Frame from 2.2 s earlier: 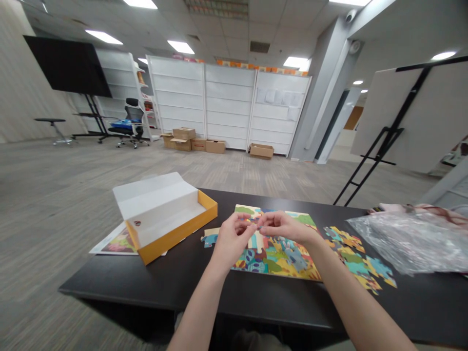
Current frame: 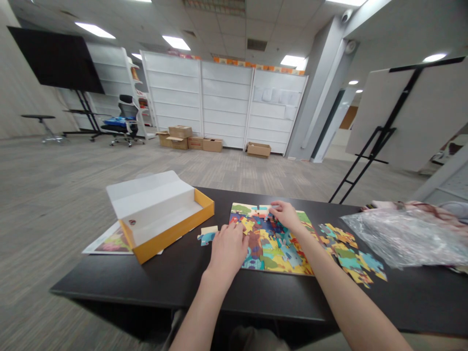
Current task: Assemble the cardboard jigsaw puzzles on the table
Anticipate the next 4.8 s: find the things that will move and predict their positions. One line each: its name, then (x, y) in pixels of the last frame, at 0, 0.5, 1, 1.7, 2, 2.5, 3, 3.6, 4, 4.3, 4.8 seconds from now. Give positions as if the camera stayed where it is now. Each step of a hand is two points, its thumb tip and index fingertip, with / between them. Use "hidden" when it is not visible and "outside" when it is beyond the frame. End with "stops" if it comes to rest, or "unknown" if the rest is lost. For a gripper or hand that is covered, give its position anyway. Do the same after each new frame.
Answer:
cream and blue edge puzzle piece: (208, 235) (208, 235) (210, 235) (214, 234) (215, 236) (216, 235) (214, 225) (256, 219) (273, 215) (276, 213) (276, 211)
left hand: (245, 235)/(244, 234) (242, 234)/(242, 234) (216, 225)/(220, 224) (211, 240)/(213, 227) (211, 241)/(213, 228) (213, 241)/(213, 226) (212, 227)/(214, 217) (238, 227)/(243, 219) (236, 229)/(241, 225) (235, 231)/(239, 226) (239, 233)/(241, 228)
right hand: (269, 210)/(269, 206) (266, 214)/(268, 209) (264, 216)/(261, 215) (263, 216)/(258, 212) (263, 216)/(256, 214) (263, 216)/(255, 214) (264, 214)/(256, 211) (260, 215)/(258, 211) (276, 212)/(276, 210) (281, 210)/(281, 209) (282, 209)/(280, 206)

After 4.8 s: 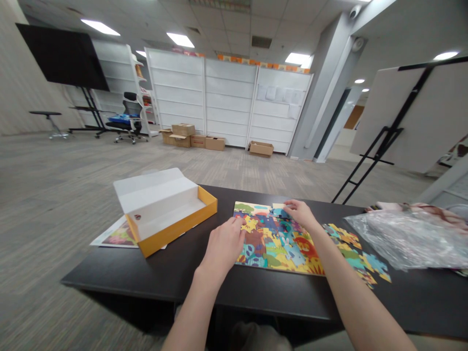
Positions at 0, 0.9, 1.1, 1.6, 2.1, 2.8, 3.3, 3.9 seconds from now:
left hand: (242, 231)/(244, 226) (242, 231)/(243, 227) (242, 231)/(243, 227) (248, 221)/(242, 211) (249, 224)/(244, 213) (249, 220)/(248, 211) (302, 265)/(291, 242) (297, 258)/(303, 237)
right hand: (285, 208)/(283, 205) (280, 215)/(278, 211) (282, 215)/(278, 212) (282, 215)/(278, 212) (282, 215)/(278, 213) (288, 218)/(283, 217) (285, 215)/(282, 213) (286, 207)/(283, 206)

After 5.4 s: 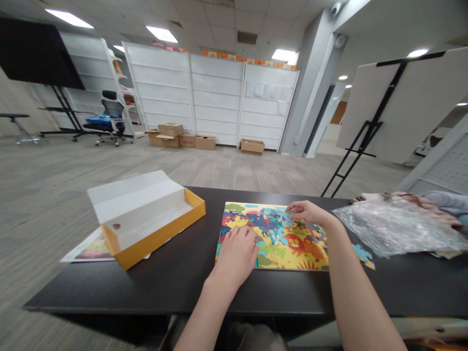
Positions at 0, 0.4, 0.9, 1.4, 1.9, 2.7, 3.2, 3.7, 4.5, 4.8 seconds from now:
blue and yellow puzzle piece: (363, 254) (363, 254) (363, 254) (363, 254) (363, 253) (287, 210) (274, 219) stops
left hand: (253, 245)/(257, 241) (253, 244)/(256, 240) (253, 244)/(257, 239) (256, 240)/(258, 236) (264, 245)/(266, 241) (258, 248)/(260, 243) (256, 247)/(259, 243) (255, 243)/(256, 240) stops
right hand: (289, 219)/(287, 214) (290, 224)/(286, 216) (287, 225)/(284, 219) (309, 208)/(308, 205) (369, 264)/(359, 250) (288, 209)/(291, 205) (273, 215)/(272, 214) (273, 226)/(271, 216) stops

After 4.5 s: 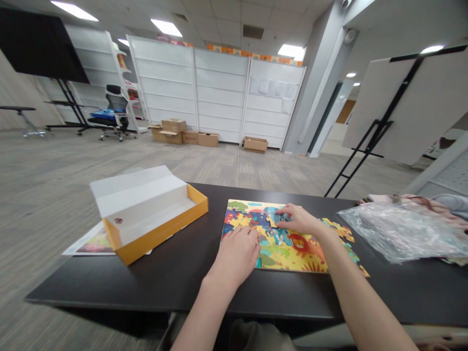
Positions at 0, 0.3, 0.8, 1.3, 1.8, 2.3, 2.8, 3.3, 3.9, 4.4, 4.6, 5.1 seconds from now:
yellow and brown puzzle piece: (345, 233) (345, 233) (345, 233) (345, 233) (345, 233) (344, 232) (345, 234) (298, 222) (271, 222) (264, 215) (264, 217) (260, 221)
left hand: (256, 243)/(258, 242) (257, 244)/(259, 242) (256, 242)/(257, 243) (265, 253)/(265, 244) (273, 260)/(268, 243) (271, 258)/(267, 243) (259, 248)/(258, 240) (260, 248)/(259, 244) (246, 239)/(249, 236) (231, 229)/(233, 223) (245, 229)/(238, 222) (239, 228)/(238, 213)
right hand: (277, 224)/(275, 214) (277, 224)/(275, 214) (284, 224)/(281, 219) (282, 225)/(281, 219) (329, 213)/(328, 214) (351, 238)/(351, 236) (349, 237)/(353, 233) (301, 225)/(302, 223) (274, 221)/(276, 220) (270, 210)/(270, 208) (268, 211)/(268, 210) (267, 215)/(267, 214)

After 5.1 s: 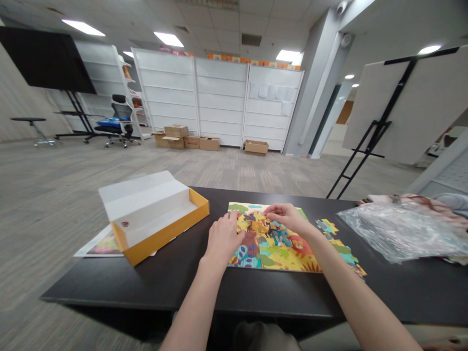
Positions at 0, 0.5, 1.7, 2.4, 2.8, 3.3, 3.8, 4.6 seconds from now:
yellow and brown puzzle piece: (260, 222) (262, 216) (331, 213) (291, 226) (275, 227) (251, 215) (243, 219) (230, 226)
yellow puzzle piece: (243, 223) (241, 223) hidden (206, 244) stops
orange multicolored puzzle piece: (327, 226) (327, 226) (327, 226) hidden hidden (327, 230) (332, 219) (286, 226)
left hand: (240, 229)/(238, 215) (235, 220)/(241, 215) (211, 230)/(218, 226) (271, 230)/(267, 221) (273, 234)/(271, 222) (252, 222)/(247, 211) unknown
right hand: (266, 216)/(266, 215) (268, 212)/(268, 211) (332, 203)/(331, 205) (291, 224)/(292, 225) (318, 224)/(317, 224) (325, 241)/(323, 230) (336, 215)/(336, 214) (292, 218)/(290, 217)

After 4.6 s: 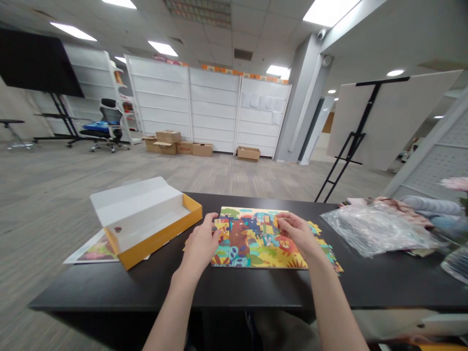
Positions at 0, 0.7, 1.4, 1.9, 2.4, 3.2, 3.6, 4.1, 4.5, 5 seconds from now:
yellow and brown puzzle piece: (222, 228) (237, 224) (237, 219) (247, 226) (244, 223) (228, 218) (225, 214) (224, 221) (219, 223) (219, 220)
orange multicolored puzzle piece: (273, 226) (257, 224) (250, 228) (263, 219) (259, 228) (256, 226) (259, 228) (256, 235) stops
left hand: (217, 231)/(218, 217) (232, 226)/(231, 221) (245, 224)/(244, 222) (254, 231)/(250, 230) (249, 222)/(242, 218) (239, 223)/(230, 216) (232, 218)/(224, 212) (231, 222)/(224, 214) (223, 223)/(218, 215) (223, 219)/(217, 212)
right hand: (278, 219)/(276, 218) (265, 226)/(266, 224) (254, 222)/(255, 228) (267, 214)/(266, 217) (264, 219)/(262, 221) (261, 219)/(261, 222) (264, 222)/(263, 223) (261, 231)/(260, 234) stops

